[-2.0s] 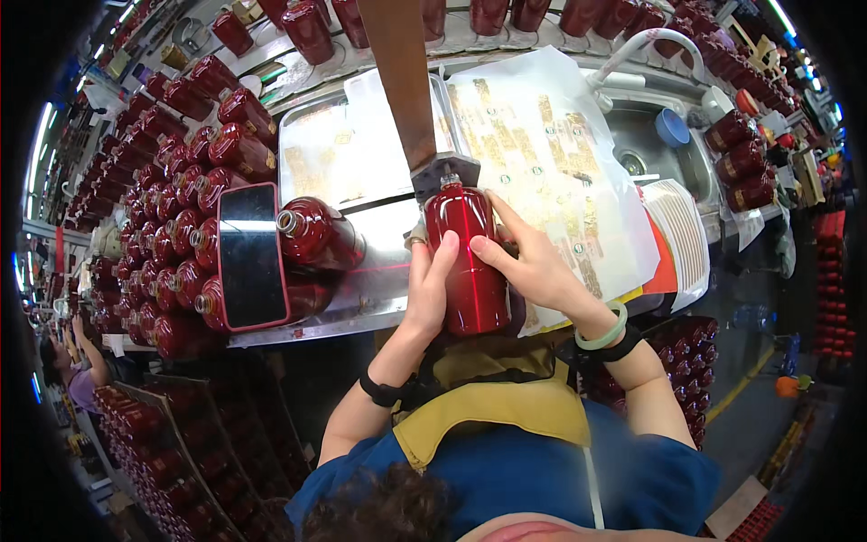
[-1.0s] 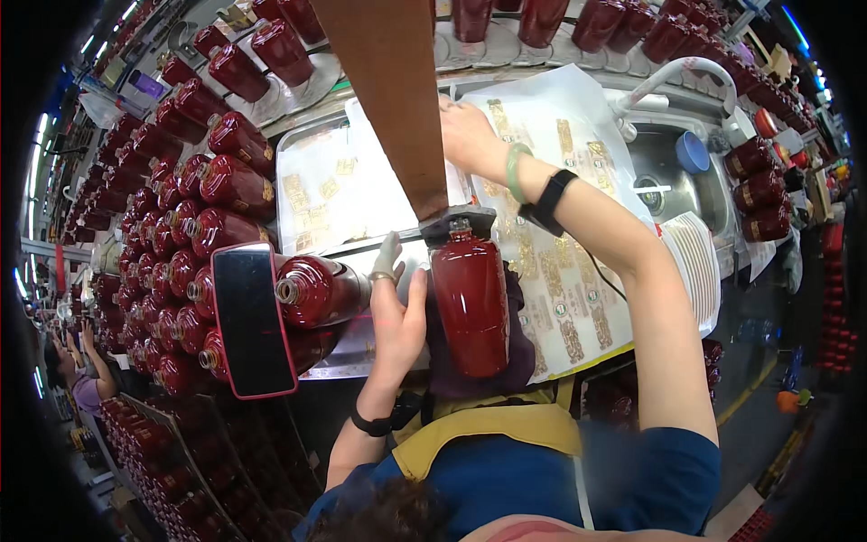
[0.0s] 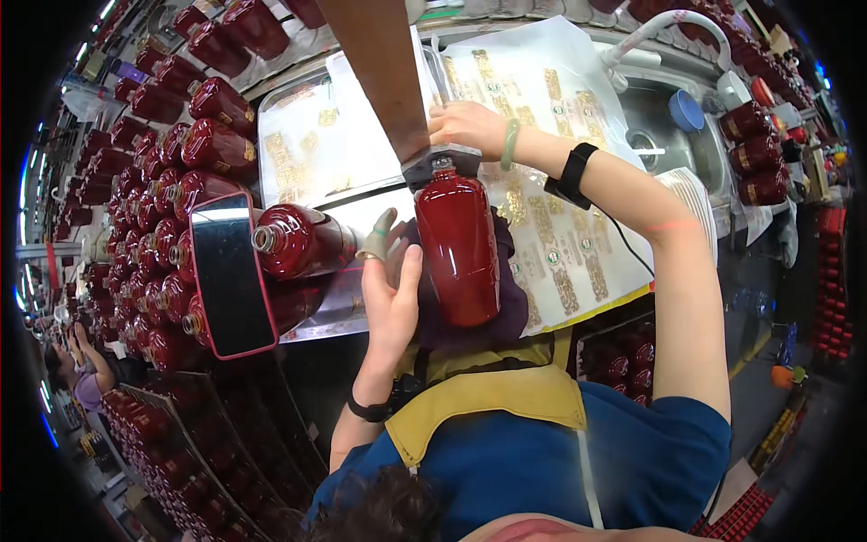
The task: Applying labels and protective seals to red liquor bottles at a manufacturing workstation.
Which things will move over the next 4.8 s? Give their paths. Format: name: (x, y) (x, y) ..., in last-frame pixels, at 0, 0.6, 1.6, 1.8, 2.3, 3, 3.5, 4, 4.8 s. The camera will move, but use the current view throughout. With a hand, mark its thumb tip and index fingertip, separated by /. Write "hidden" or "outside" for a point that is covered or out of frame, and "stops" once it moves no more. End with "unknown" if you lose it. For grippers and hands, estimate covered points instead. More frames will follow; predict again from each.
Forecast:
gold Chinese character decal: hidden (450, 133) (470, 228) (463, 235) (456, 233) (451, 229) stops
green and black squeegee: hidden hidden hidden hidden (508, 198) (508, 199) (511, 199) (516, 215) (516, 213)
left hand: (414, 249)/(389, 214) (418, 246)/(399, 212) (426, 217)/(433, 194) (434, 226)/(437, 202) (465, 249)/(429, 202) (467, 256)/(428, 201) (461, 251)/(420, 197) (449, 234)/(419, 194) (451, 235)/(421, 195)
right hand: (443, 155)/(446, 150) (477, 149)/(460, 147) (502, 259)/(483, 249) (482, 280)/(473, 257) (460, 207)/(464, 177) (457, 204)/(463, 179) (463, 205)/(468, 178) (466, 226)/(476, 179) (465, 221)/(475, 180)

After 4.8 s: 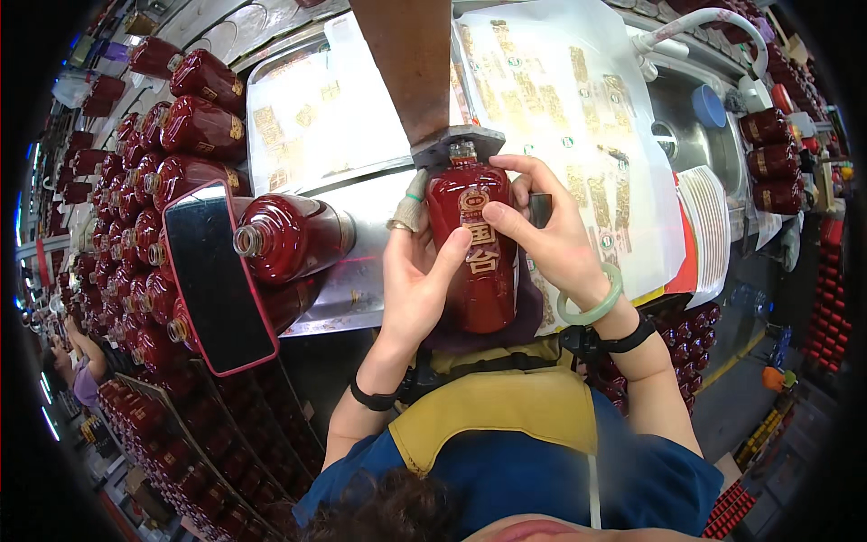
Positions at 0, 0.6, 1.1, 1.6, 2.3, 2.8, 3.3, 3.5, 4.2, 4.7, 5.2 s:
green and black squeegee: (540, 209) (541, 210) (525, 167) (473, 161) (536, 225) (483, 228) (482, 311) (556, 182) (455, 131) (480, 174) (541, 204)
left hand: (466, 232)/(431, 182) (465, 233)/(429, 182) (468, 230)/(433, 180) (467, 229)/(431, 181) (479, 251)/(443, 194) (442, 263)/(419, 204) (393, 314)/(411, 199) (513, 302)/(477, 198) (378, 228)/(420, 171) (367, 239)/(415, 190) (474, 243)/(436, 190)
right hand: (483, 215)/(494, 167) (484, 216)/(493, 168) (531, 162)/(528, 125) (509, 163)/(481, 147) (514, 227)/(520, 171) (501, 278)/(484, 275) (525, 293)/(509, 298) (558, 186)/(562, 159) (488, 158)/(476, 134) (517, 211)/(502, 201) (547, 204)/(546, 178)

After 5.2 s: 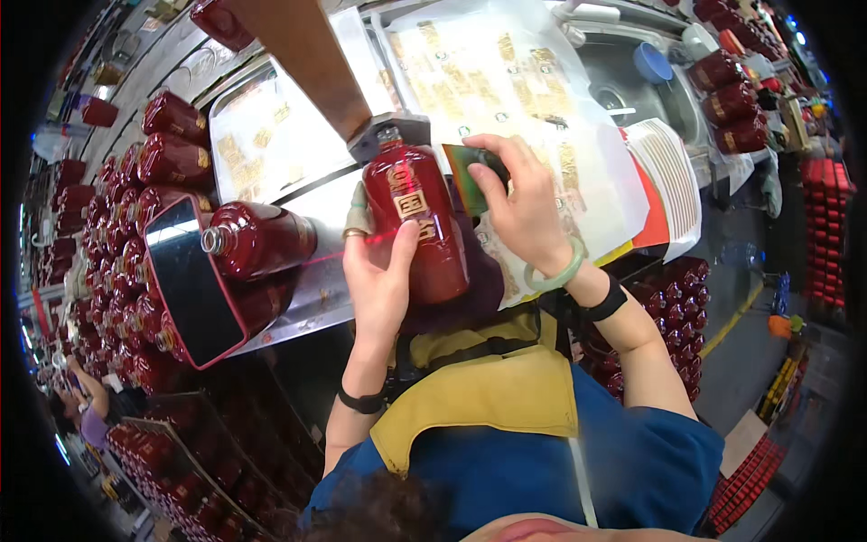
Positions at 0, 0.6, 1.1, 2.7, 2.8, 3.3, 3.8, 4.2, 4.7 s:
red liquor bottle: (415, 220) (415, 219) (456, 205) stops
green and black squeegee: (475, 175) (581, 100) hidden hidden hidden hidden hidden hidden (606, 64)
clear and gold strip decal: hidden (551, 78) (566, 84) (574, 76) (572, 74) (572, 73) (572, 73) (573, 73) (582, 73)
left hand: (416, 221)/(377, 181) (434, 225)/(379, 182) (500, 216)/(430, 116) (545, 71)/(514, 55) (548, 64)/(518, 52) (560, 61)/(529, 57) (562, 55)/(547, 45) (557, 54)/(541, 43) (539, 45)/(510, 46)
right hand: (481, 174)/(475, 149) (587, 102)/(562, 85) (553, 78)/(566, 78) (580, 61)/(576, 58) (573, 59)/(566, 61) (567, 58)/(564, 61) (565, 57)/(563, 62) (566, 54)/(564, 58) (583, 51)/(578, 58)

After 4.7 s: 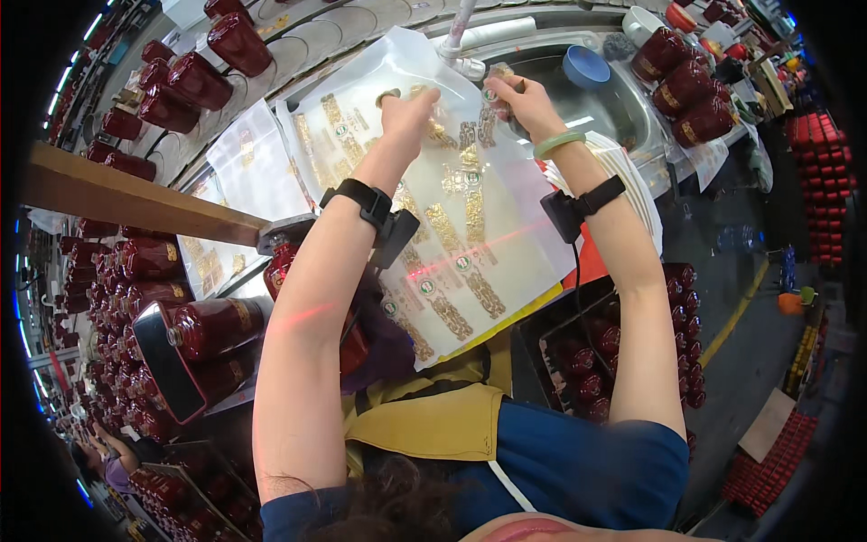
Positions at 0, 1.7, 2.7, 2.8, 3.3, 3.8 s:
green and black squeegee: (519, 88) hidden (504, 112) (506, 112) (519, 106) (520, 103)
clear and gold strip decal: (440, 131) (457, 156) (457, 165) stops
left hand: (440, 89)/(419, 95) (469, 130)/(456, 114) (476, 128)/(461, 112) (475, 128)/(460, 113) (466, 127)/(455, 111) (469, 130)/(461, 107)
right hand: (489, 82)/(488, 90) (482, 120)/(477, 91) (483, 129)/(476, 97) (483, 131)/(476, 97) (491, 122)/(485, 87) (493, 113)/(493, 89)

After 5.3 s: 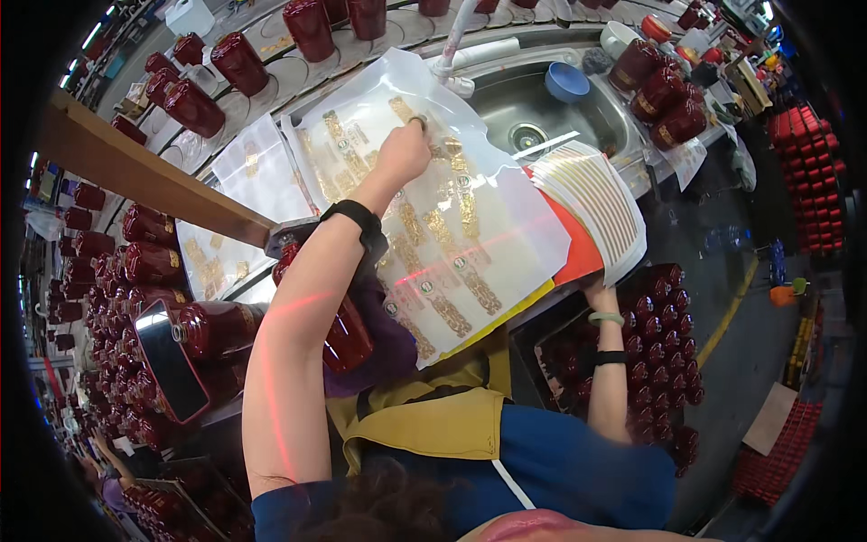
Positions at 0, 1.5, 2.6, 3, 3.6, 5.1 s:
gold strip decal with round green logo: (466, 199) (466, 199) (466, 199) (466, 199) (483, 173) (460, 160)
left hand: (429, 139)/(420, 133) (430, 149)/(408, 127) (430, 155)/(404, 129) (404, 138)/(382, 126) (434, 149)/(416, 150) (450, 146)/(432, 138)
right hand: (578, 280)/(588, 267) (446, 145)/(469, 123) (437, 159)/(473, 119) (439, 151)/(473, 101) (476, 145)/(486, 144) (459, 144)/(465, 153)

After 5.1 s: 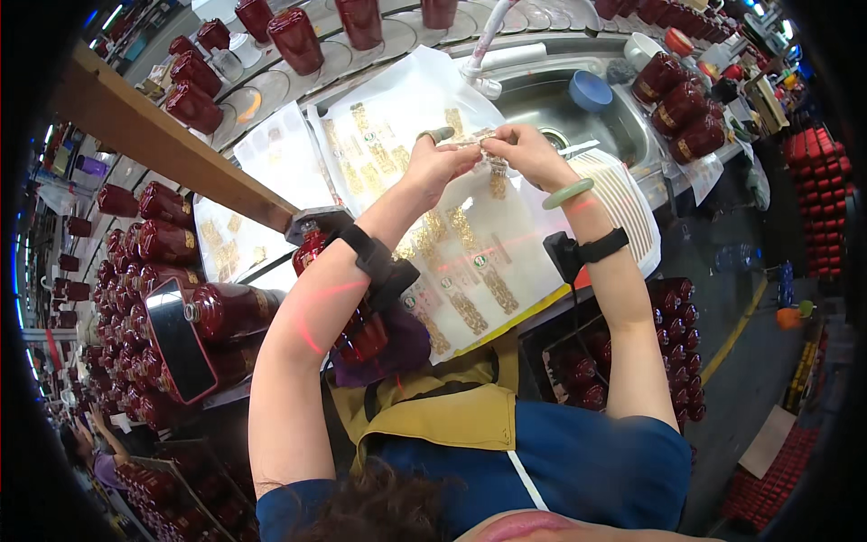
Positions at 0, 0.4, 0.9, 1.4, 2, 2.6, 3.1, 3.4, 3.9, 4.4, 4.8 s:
gold strip decal with round green logo: (492, 160) (491, 161) (485, 157) (534, 109) (363, 193) (314, 350) (336, 327) (338, 325) (344, 322) stops
left hand: (476, 147)/(458, 138) (473, 147)/(455, 138) (468, 151)/(444, 143) (468, 185)/(440, 187) (366, 258)/(321, 190) (304, 345)/(267, 298) (322, 324)/(312, 297) (308, 318)/(316, 295) (333, 323)/(321, 296) stops
right hand: (484, 145)/(490, 154) (481, 146)/(487, 156) (477, 151)/(480, 160) (539, 88)/(541, 86) (457, 143)/(432, 94) (385, 341)/(385, 327) (389, 308)/(400, 302) (391, 304)/(399, 295) (389, 303)/(396, 302) stops

